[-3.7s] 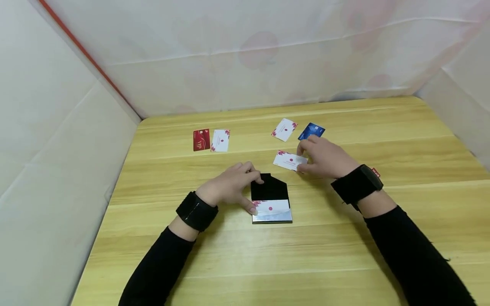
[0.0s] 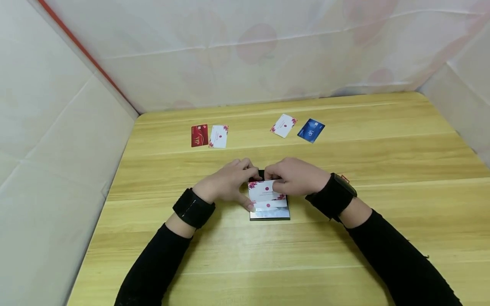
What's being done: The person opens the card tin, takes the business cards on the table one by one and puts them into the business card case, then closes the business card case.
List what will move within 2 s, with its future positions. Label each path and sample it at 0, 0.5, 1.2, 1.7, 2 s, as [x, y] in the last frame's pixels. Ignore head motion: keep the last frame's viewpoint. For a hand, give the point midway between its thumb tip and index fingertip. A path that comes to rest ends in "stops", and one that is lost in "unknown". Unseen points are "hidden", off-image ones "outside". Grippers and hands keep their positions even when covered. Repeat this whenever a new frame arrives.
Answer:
white business card with pink flowers: [266, 190] [268, 198] [267, 204] stops
right hand: [277, 186] [275, 192] [273, 200] stops

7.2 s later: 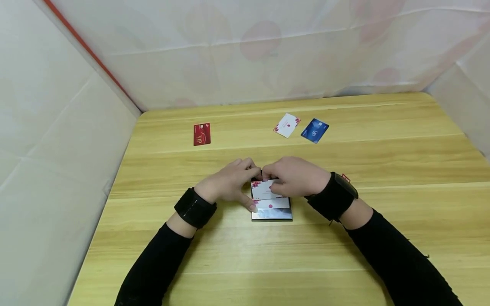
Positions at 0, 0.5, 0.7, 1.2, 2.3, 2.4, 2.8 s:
white business card with pink flowers: [269, 190] [269, 195] [269, 197] [268, 203] [267, 205] [268, 205] [271, 204]
right hand: [276, 186] [273, 191] [273, 194] [272, 200] [272, 203] [273, 203] [280, 178]

